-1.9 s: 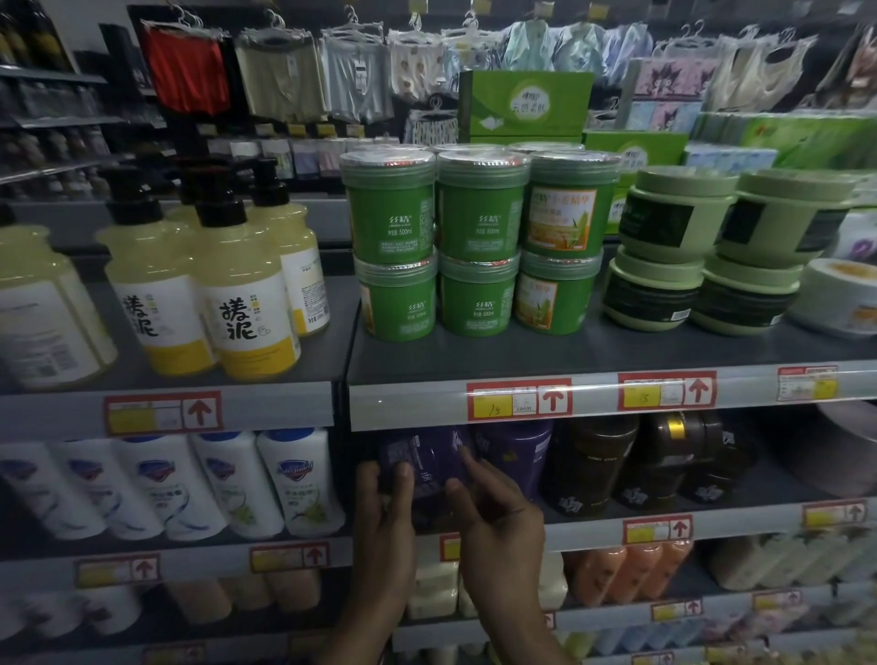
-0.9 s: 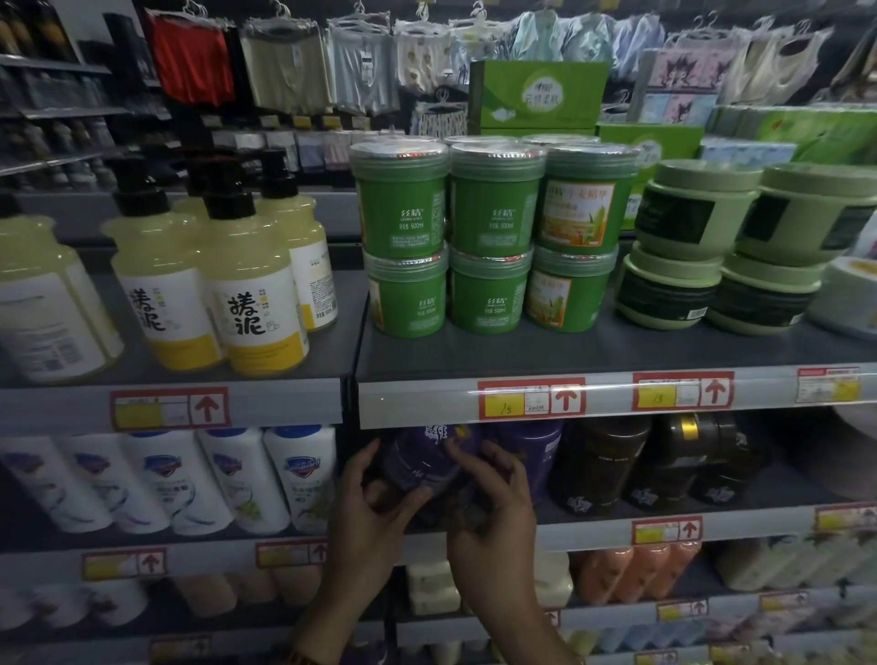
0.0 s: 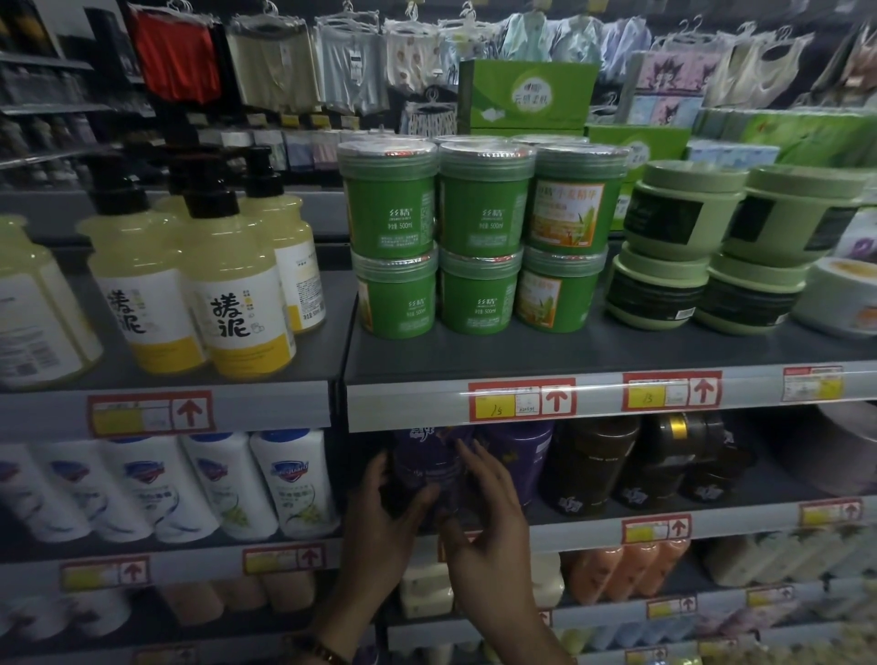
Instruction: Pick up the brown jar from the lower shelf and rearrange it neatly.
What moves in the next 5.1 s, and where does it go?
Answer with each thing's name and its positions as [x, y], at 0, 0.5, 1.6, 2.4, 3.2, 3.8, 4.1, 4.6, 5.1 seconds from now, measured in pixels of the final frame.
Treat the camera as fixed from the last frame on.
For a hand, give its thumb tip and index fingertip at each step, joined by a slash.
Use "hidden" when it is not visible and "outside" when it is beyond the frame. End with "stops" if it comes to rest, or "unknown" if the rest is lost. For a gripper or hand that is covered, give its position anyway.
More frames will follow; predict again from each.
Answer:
left hand: [438, 488]/[408, 444] [399, 472]/[406, 435] [373, 467]/[393, 436] [379, 471]/[401, 440] [376, 447]/[399, 427] [383, 467]/[404, 438] [395, 487]/[408, 447] [380, 464]/[402, 438] [391, 481]/[407, 443]
right hand: [452, 521]/[458, 441] [445, 550]/[458, 472] [438, 538]/[463, 470] [434, 549]/[454, 468] [432, 557]/[447, 479] [453, 566]/[464, 474] [437, 561]/[460, 465] [441, 571]/[457, 470] [441, 563]/[462, 464]

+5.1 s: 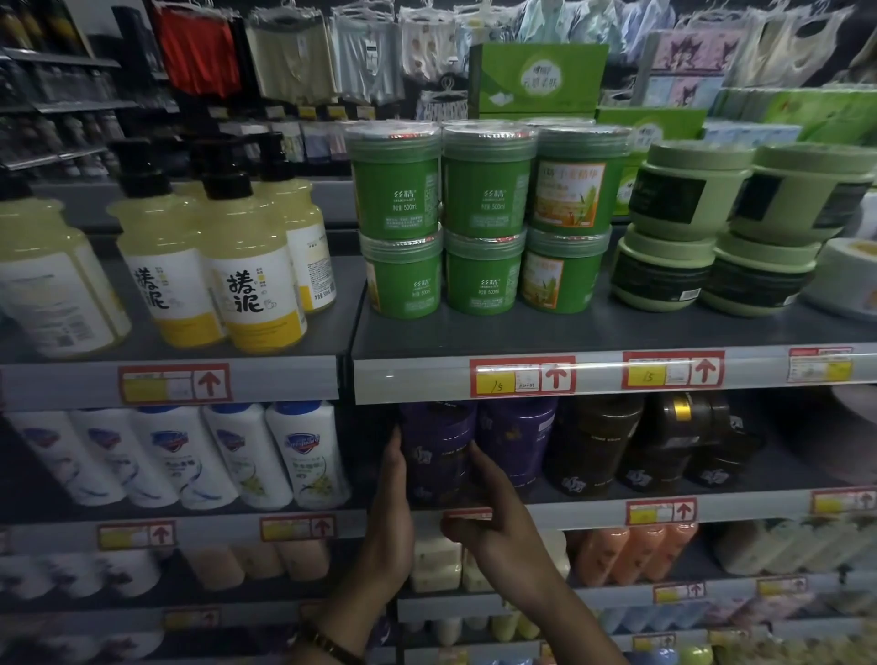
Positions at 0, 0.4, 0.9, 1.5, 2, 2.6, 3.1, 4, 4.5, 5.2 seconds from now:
purple jar: [518, 429] [518, 429] [518, 429] [518, 429] [518, 429] [519, 429] [518, 425] [521, 430] [520, 448] [538, 468]
left hand: [395, 452]/[412, 418] [394, 455]/[408, 421] [397, 460]/[405, 426] [398, 447]/[398, 428] [499, 507]/[489, 457] [539, 480]/[493, 423] [548, 481]/[497, 419] [526, 473]/[499, 457] [531, 464]/[528, 481] [562, 512]/[512, 448]
right hand: [442, 530]/[465, 440] [441, 527]/[465, 440] [447, 522]/[467, 440] [463, 514]/[469, 448] [530, 491]/[541, 450] [531, 410]/[530, 423] [524, 410]/[534, 419] [530, 447]/[541, 446] [532, 496]/[535, 472] [560, 510]/[542, 472]

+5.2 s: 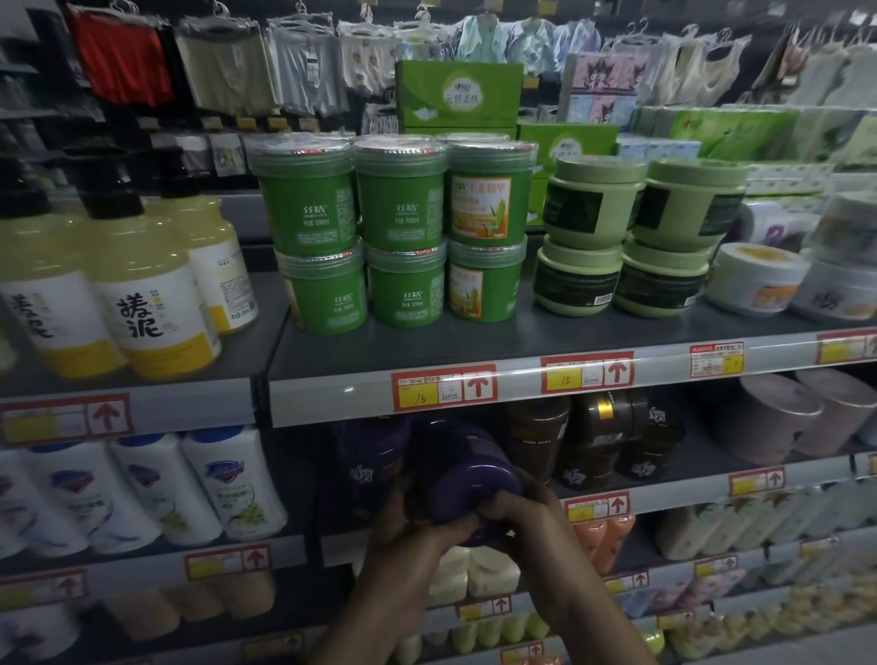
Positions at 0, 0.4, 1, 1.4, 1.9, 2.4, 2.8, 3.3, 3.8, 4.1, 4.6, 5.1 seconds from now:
purple jar: [466, 477] [467, 481] [457, 462] [460, 451] [463, 448] [457, 447] [454, 446] stops
left hand: [487, 520]/[444, 459] [480, 532]/[430, 454] [473, 515]/[428, 461] [445, 484]/[420, 448] [456, 477]/[431, 449] [444, 477]/[429, 448] [440, 487]/[424, 462] [438, 491]/[423, 470] [449, 507]/[417, 455] [458, 509]/[417, 451] [459, 511]/[427, 455] [441, 457]/[434, 414]
right hand: [487, 518]/[474, 480] [473, 469]/[479, 468] [477, 473]/[477, 458] [460, 476]/[483, 447] [462, 482]/[487, 435] [448, 478]/[483, 426] [447, 480]/[487, 419] [439, 488]/[483, 429] [448, 478]/[482, 441] [455, 482]/[478, 437] [457, 484]/[476, 438] [466, 483]/[476, 446]

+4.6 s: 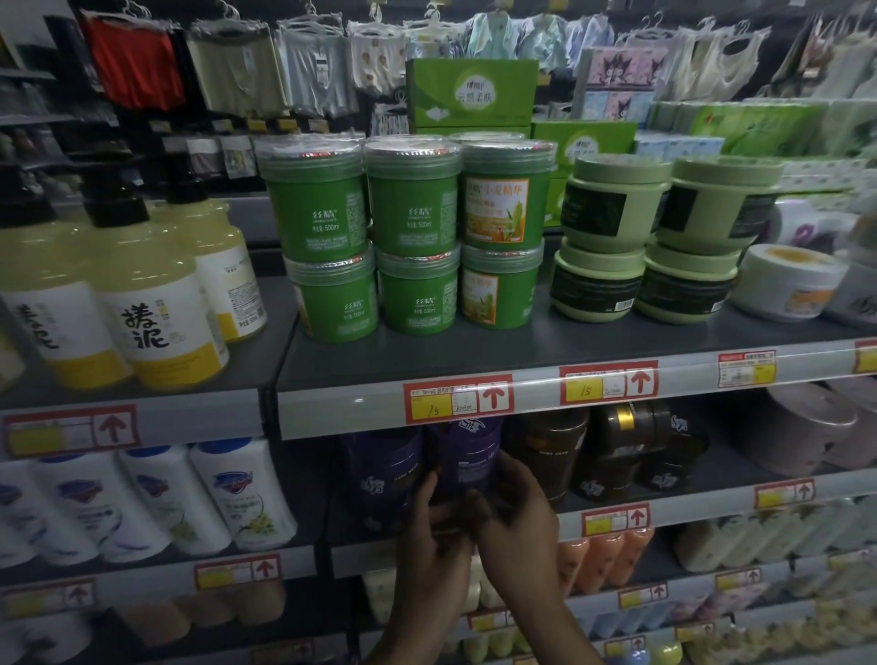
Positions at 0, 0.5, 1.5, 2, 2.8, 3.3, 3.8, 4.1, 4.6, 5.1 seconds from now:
purple jar: [462, 451] [464, 452] [473, 447] stops
left hand: [473, 526]/[439, 466] [455, 470]/[447, 425] [487, 455]/[478, 435] [447, 464]/[443, 419] [469, 457]/[467, 442] [479, 449]/[482, 449] [444, 452]/[447, 425] [449, 454]/[452, 433] [466, 451]/[468, 441] [485, 444]/[482, 443]
right hand: [471, 497]/[491, 449] [481, 496]/[490, 457] [491, 525]/[494, 448] [499, 536]/[503, 460] [503, 534]/[499, 455] [503, 538]/[497, 461] [500, 534]/[503, 463] [504, 531]/[505, 457] [504, 523]/[504, 460] [502, 528]/[497, 457]

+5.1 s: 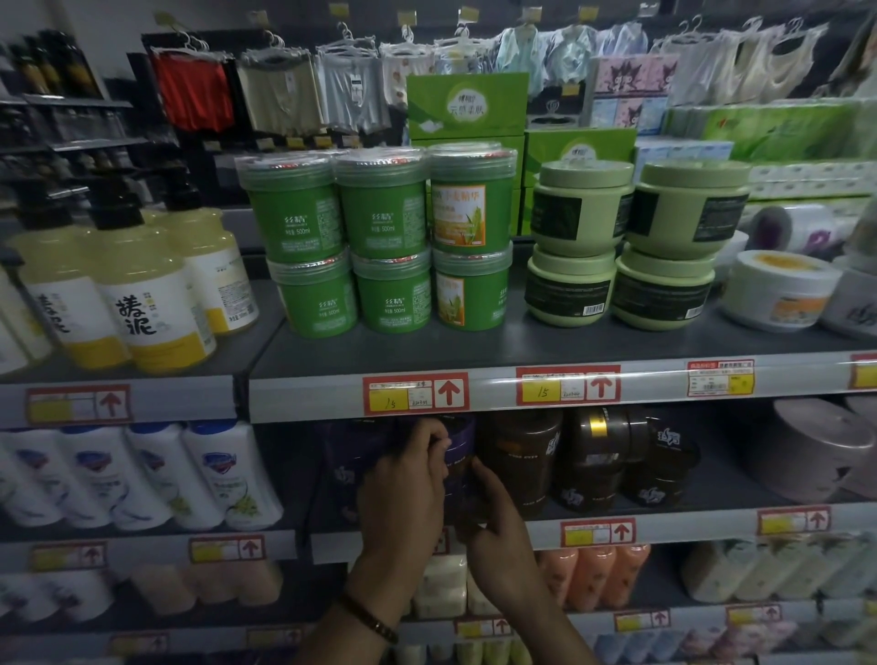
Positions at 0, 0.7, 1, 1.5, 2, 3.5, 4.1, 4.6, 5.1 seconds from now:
left hand: [445, 440]/[445, 440] [407, 442]/[413, 430] [410, 442]/[418, 432] [412, 443]/[421, 433] [424, 549]/[410, 485] [488, 548]/[481, 494] [501, 516]/[487, 461] [505, 428]/[481, 427] [531, 407]/[512, 426]
right hand: [466, 526]/[467, 456] [475, 530]/[468, 459] [474, 529]/[468, 455] [463, 521]/[466, 452] [459, 515]/[462, 453] [490, 523]/[491, 483] [534, 527]/[539, 493] [530, 505]/[530, 457] [545, 501]/[533, 439]

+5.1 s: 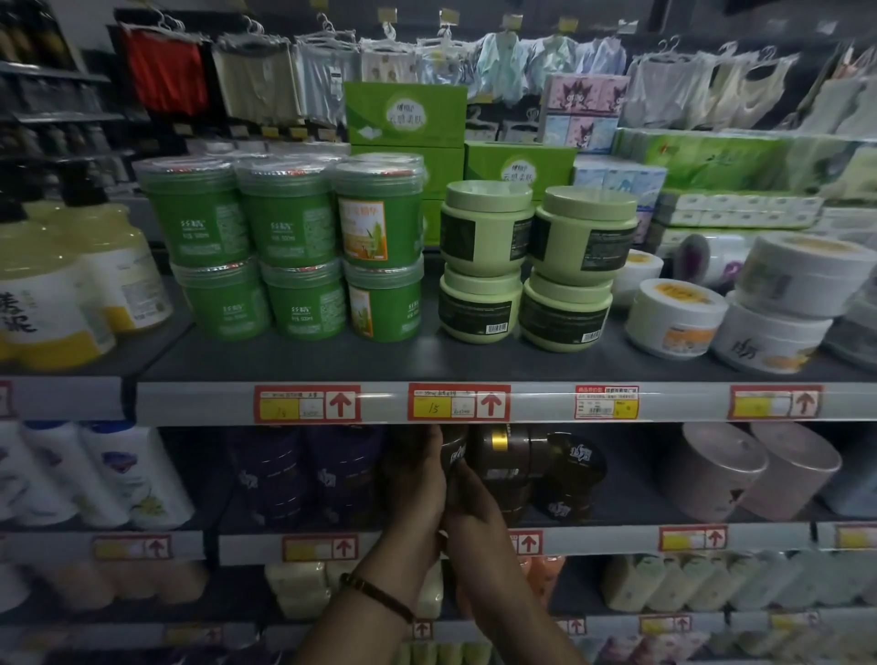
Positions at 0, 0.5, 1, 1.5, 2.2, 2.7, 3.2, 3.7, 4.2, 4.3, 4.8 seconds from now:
brown jar: [434, 450] [432, 454] [430, 459] [430, 477] [426, 493] [422, 489] [420, 471] [422, 466] stops
left hand: [434, 420]/[424, 437] [431, 445]/[424, 452] [433, 468]/[431, 466] [428, 513]/[412, 477] [425, 536]/[399, 480] [408, 484]/[391, 465] [414, 485]/[388, 455] [420, 484]/[392, 449] [423, 485]/[392, 440] [421, 485]/[391, 440] [414, 485]/[392, 448]
right hand: [434, 514]/[435, 452] [432, 530]/[424, 467] [453, 518]/[435, 490] [462, 483]/[450, 486] [450, 452]/[442, 471] [445, 470]/[440, 468] [426, 498]/[436, 475] [424, 493]/[444, 465] [427, 490]/[447, 443] [429, 495]/[445, 447] [421, 500]/[462, 451]

